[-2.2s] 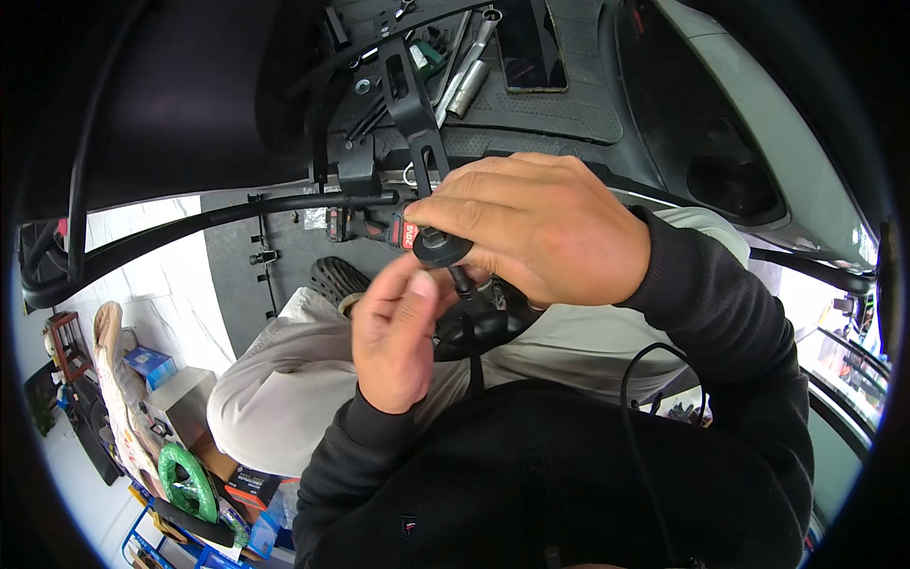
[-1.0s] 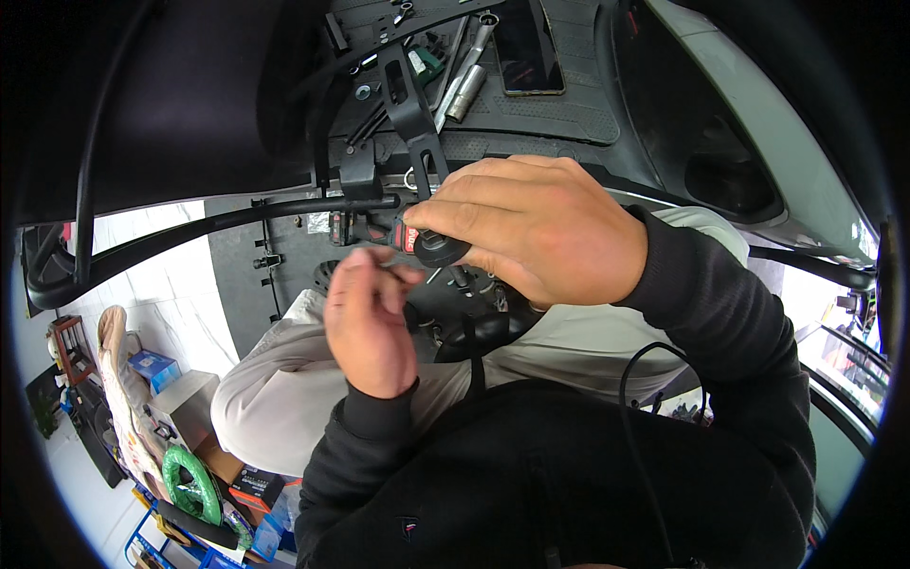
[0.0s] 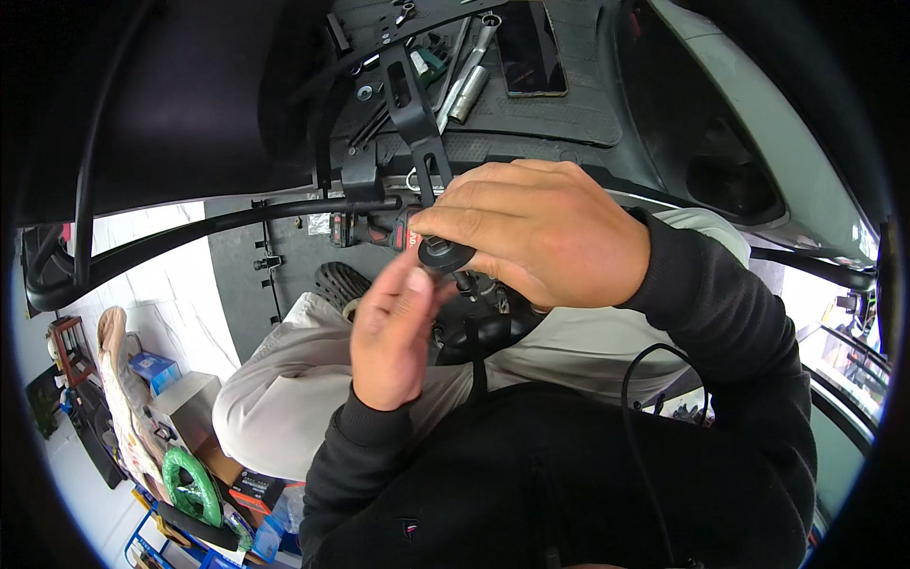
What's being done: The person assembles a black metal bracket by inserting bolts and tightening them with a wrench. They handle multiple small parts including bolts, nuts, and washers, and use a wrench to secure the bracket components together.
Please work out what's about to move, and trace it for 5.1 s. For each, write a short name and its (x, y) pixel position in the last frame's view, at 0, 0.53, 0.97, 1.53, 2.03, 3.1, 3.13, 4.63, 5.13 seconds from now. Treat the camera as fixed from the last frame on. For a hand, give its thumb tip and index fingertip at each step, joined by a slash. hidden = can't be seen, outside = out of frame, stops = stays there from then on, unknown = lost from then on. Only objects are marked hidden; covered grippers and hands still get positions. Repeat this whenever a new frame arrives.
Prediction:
left hand: (396, 260)/(427, 239) (455, 290)/(474, 268) (473, 307)/(471, 256) (459, 298)/(476, 265) (451, 286)/(467, 267) (476, 301)/(482, 268) (472, 298)/(480, 264) (443, 276)/(481, 265) (455, 282)/(485, 263)

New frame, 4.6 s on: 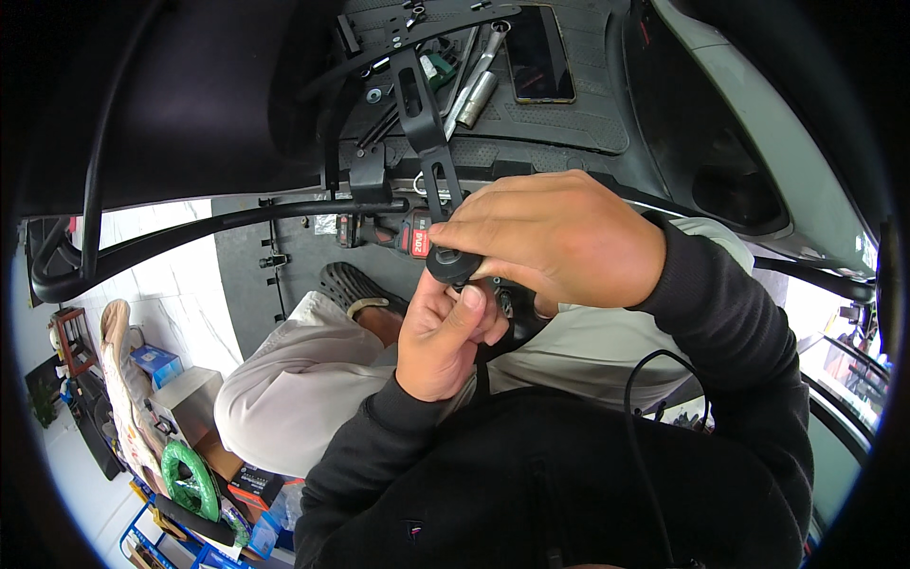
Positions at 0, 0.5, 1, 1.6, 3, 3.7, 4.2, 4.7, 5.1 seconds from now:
left hand: (449, 279)/(486, 269) (460, 285)/(490, 267) (465, 283)/(478, 253) (475, 290)/(482, 255) (436, 278)/(480, 274) (435, 279)/(479, 277) (451, 286)/(470, 261) (435, 282)/(476, 277) (460, 285)/(466, 266)
right hand: (495, 262)/(448, 229) (487, 264)/(446, 230) (492, 265)/(449, 231) (492, 267)/(450, 230) (487, 270)/(447, 237) (485, 271)/(446, 238) (485, 268)/(444, 237) (484, 271)/(444, 243) (492, 273)/(435, 246)

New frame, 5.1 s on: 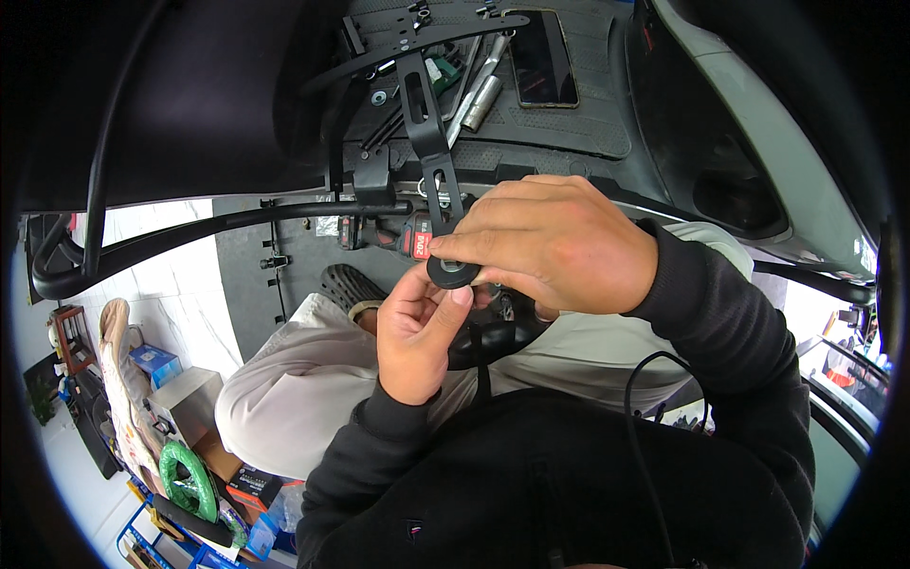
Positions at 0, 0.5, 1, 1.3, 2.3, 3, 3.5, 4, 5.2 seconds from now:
left hand: (464, 287)/(470, 269) (464, 299)/(461, 266) (466, 312)/(464, 274) (460, 303)/(453, 265) (460, 306)/(453, 264) (455, 298)/(450, 268) (455, 301)/(442, 272) (452, 302)/(443, 270) (464, 301)/(460, 273)

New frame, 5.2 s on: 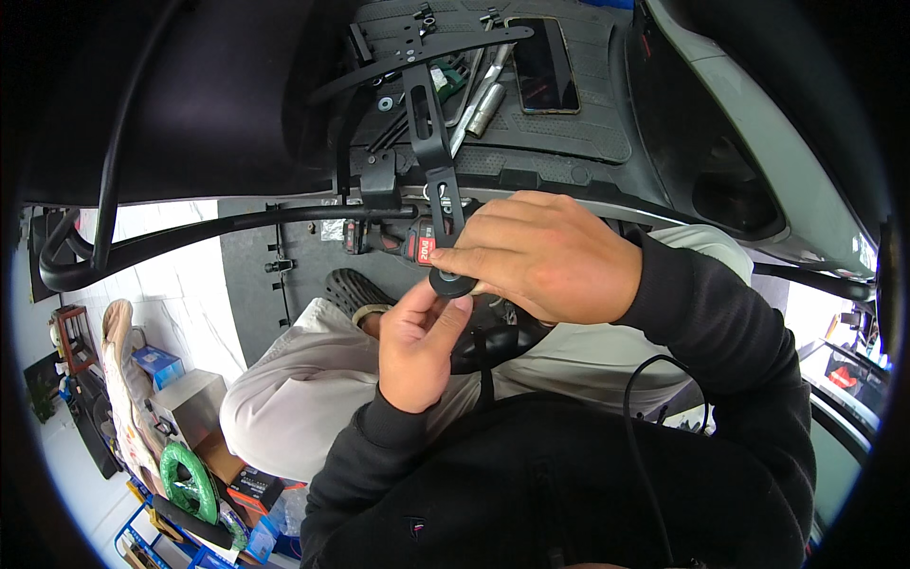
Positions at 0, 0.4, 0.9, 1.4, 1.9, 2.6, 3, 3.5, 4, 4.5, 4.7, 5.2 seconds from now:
left hand: (469, 303)/(465, 276) (482, 312)/(474, 272) (467, 301)/(452, 262) (457, 299)/(448, 275) (457, 297)/(453, 272) (459, 296)/(457, 272) (461, 294)/(475, 271) (459, 294)/(462, 280) (455, 294)/(455, 268) (452, 296)/(449, 267) (448, 293)/(452, 273) (447, 294)/(453, 275)

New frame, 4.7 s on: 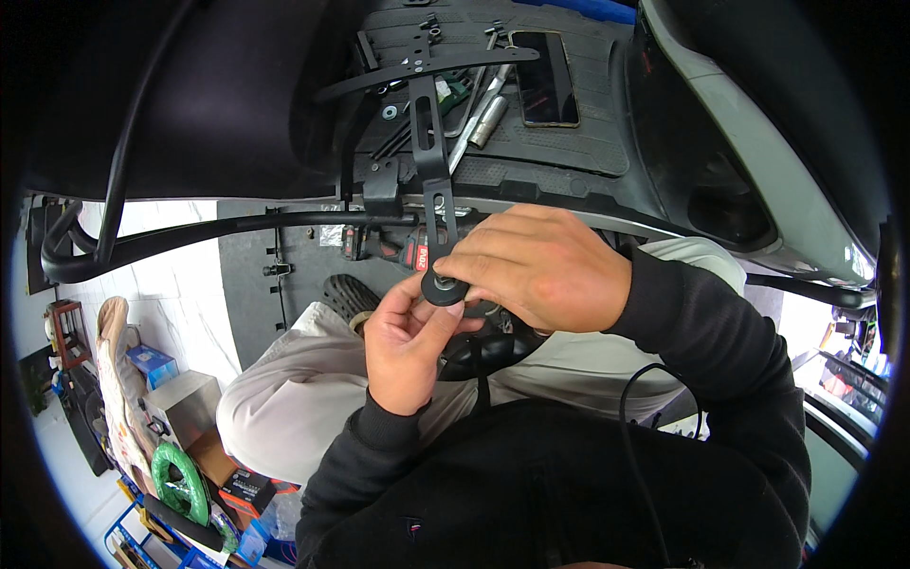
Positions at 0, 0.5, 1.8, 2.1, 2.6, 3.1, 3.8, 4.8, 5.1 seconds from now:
black cross-shaped metal bracket: (429, 151) (429, 150) (435, 146) (429, 138) (429, 126) (402, 83) outside (319, 91) (305, 159)
left hand: (448, 299)/(452, 280) (447, 300)/(453, 282) (474, 305)/(488, 288) (478, 278)/(495, 286) (493, 267)/(495, 282) (501, 286)/(481, 277) (437, 173)/(427, 140) (306, 154)/(324, 177) (284, 240)/(307, 263)
right hand: (484, 297)/(456, 267) (479, 293)/(453, 266) (445, 193)/(456, 160) (406, 141)/(441, 148) (414, 138)/(424, 141) (384, 25)/(405, 51) outside (518, 294)/(531, 281) (518, 256)/(522, 242)

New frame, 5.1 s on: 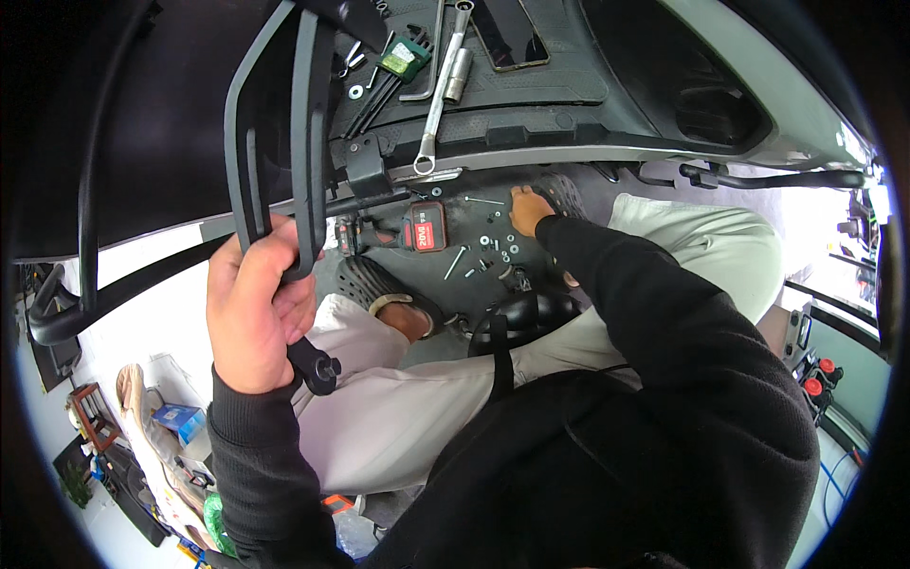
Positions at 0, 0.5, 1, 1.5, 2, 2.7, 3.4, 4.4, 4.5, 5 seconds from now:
black cross-shaped metal bracket: (282, 142) (264, 125) (212, 128) (221, 146) (203, 159) (215, 167) (256, 105) (330, 111) (328, 113) (290, 80)
long silver bolt: (381, 57) (381, 57) (381, 57) hidden hidden hidden hidden (475, 141) (469, 142) (458, 104)
left hand: (276, 230)/(306, 249) (269, 234)/(280, 249) (228, 236)/(248, 254) (234, 252)/(255, 263) (218, 264)/(244, 278) (227, 272)/(255, 286) (288, 230)/(314, 247) (385, 171)/(393, 171) (380, 179)/(380, 173) (370, 141)/(377, 149)
right hand: (515, 214)/(516, 199) (480, 222)/(481, 220) (430, 276)/(441, 259) (376, 72)/(366, 71) (372, 70)/(364, 61) (366, 98)/(360, 79) (425, 98)/(422, 83) (427, 169)/(427, 182) (420, 168)/(428, 195) (401, 118)/(366, 143)

